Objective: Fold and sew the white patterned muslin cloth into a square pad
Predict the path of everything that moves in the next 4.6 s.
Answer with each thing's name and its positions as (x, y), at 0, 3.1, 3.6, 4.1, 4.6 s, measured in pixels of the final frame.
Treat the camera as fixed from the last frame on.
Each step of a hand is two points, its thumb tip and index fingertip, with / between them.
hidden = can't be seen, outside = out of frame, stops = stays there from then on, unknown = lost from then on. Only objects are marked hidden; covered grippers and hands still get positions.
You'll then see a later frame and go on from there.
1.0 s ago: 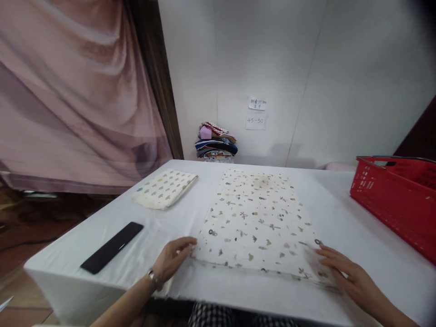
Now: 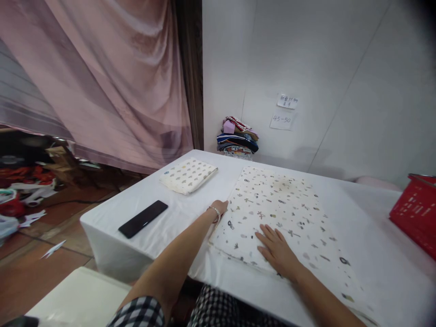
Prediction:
left hand: (230, 202)/(225, 207) (234, 193)/(230, 191) (219, 222)/(218, 212) (203, 241)/(221, 237) (208, 236)/(223, 232)
right hand: (260, 249)/(256, 233) (260, 245)/(255, 232) (314, 264)/(303, 252) (365, 296)/(347, 278) (359, 288)/(341, 270)

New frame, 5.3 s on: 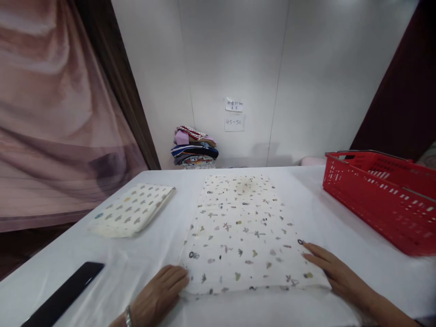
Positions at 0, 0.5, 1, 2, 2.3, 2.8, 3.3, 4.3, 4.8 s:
white patterned muslin cloth: (244, 232) (246, 235) (246, 209) (240, 200) (240, 199) (238, 194) (240, 192) (249, 214) (249, 216)
left hand: (176, 288)/(191, 282) (166, 294)/(183, 289) (182, 214)/(183, 214) unknown
right hand: (318, 272)/(305, 257) (330, 281)/(313, 265) (317, 228)/(305, 223) (266, 176)/(267, 179) (266, 178)/(268, 180) (273, 189)/(277, 186) (280, 199)/(282, 194) (303, 229)/(298, 218) (305, 230)/(305, 219)

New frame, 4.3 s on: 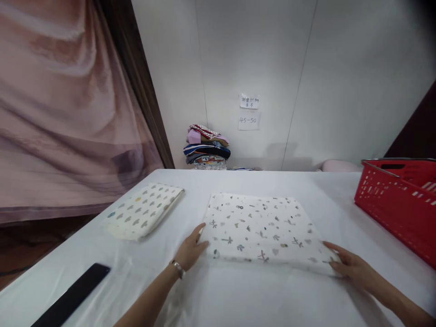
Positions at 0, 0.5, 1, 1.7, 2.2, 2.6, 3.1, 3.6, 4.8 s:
white patterned muslin cloth: (262, 230) (262, 232) (256, 234) (256, 232) (256, 232) (257, 233) (286, 237) (286, 239) (272, 238)
left hand: (206, 241)/(204, 223) (202, 242)/(203, 225) (203, 242)/(199, 232) (228, 222)/(223, 210) (226, 220)/(220, 210) (212, 214)/(204, 211) (242, 247)/(232, 242) (226, 230)/(225, 224) (225, 217)/(224, 216)
right hand: (331, 258)/(323, 239) (333, 260)/(332, 242) (306, 254)/(299, 234) (258, 229)/(258, 216) (287, 216)/(288, 207) (303, 229)/(308, 225) (320, 202)/(324, 196) (246, 235)/(244, 230) (259, 293)/(250, 273)

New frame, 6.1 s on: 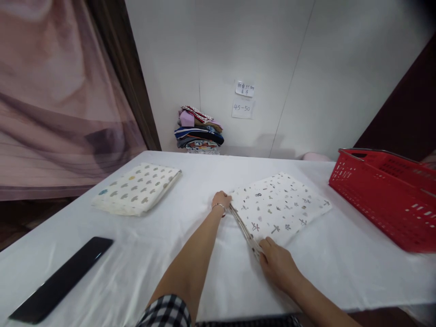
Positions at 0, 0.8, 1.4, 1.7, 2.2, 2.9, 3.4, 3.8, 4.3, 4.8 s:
white patterned muslin cloth: (279, 209) (274, 214) (272, 214) stops
left hand: (230, 197)/(228, 197) (226, 199)/(228, 200) (227, 198)/(225, 196) (228, 198)/(226, 201) (226, 195)/(225, 196) (226, 194)/(230, 192) stops
right hand: (265, 254)/(261, 253) (234, 195)/(225, 190) (235, 196)/(230, 196) (237, 196)/(232, 196) (237, 194)/(234, 195) (233, 191)/(233, 191) stops

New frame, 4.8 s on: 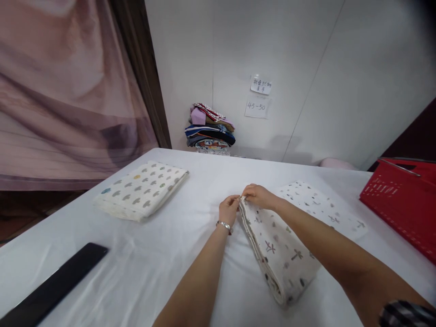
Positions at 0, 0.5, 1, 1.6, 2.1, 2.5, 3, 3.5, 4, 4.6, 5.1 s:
white patterned muslin cloth: (292, 233) (291, 233) (292, 234) (291, 234) (291, 232) (291, 231) (292, 231) (293, 230) (295, 227) (281, 222) (293, 223)
left hand: (241, 198)/(241, 198) (243, 199)/(241, 198) (245, 201)/(242, 199) (243, 200)/(241, 197) (244, 200)/(241, 196) (242, 199)/(239, 197) (240, 199)/(238, 199) (233, 201)/(232, 200) (232, 200)/(228, 196) (228, 198)/(222, 195) (261, 214)/(255, 203)
right hand: (247, 198)/(242, 201) (248, 198)/(243, 199) (245, 198)/(242, 200) (250, 201)/(245, 204) (246, 198)/(242, 199) (244, 199)/(239, 198) (242, 200)/(238, 195) (283, 311)/(274, 272) (273, 314)/(263, 267) (264, 317)/(259, 259) (287, 255)/(277, 233)

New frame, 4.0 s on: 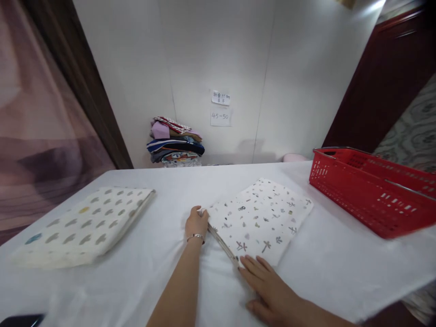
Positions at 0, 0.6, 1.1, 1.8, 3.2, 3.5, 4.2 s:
white patterned muslin cloth: (260, 220) (252, 219) (259, 217) (259, 217) (251, 224) (260, 227) (257, 228)
left hand: (205, 210)/(201, 207) (201, 209)/(195, 209) (233, 217)/(227, 208) (249, 240)/(239, 224) (207, 212)/(195, 212) (208, 205)/(201, 202) (207, 199)/(202, 201)
right hand: (251, 307)/(238, 266) (242, 313)/(235, 260) (257, 247)/(248, 230) (284, 211)/(286, 202) unknown

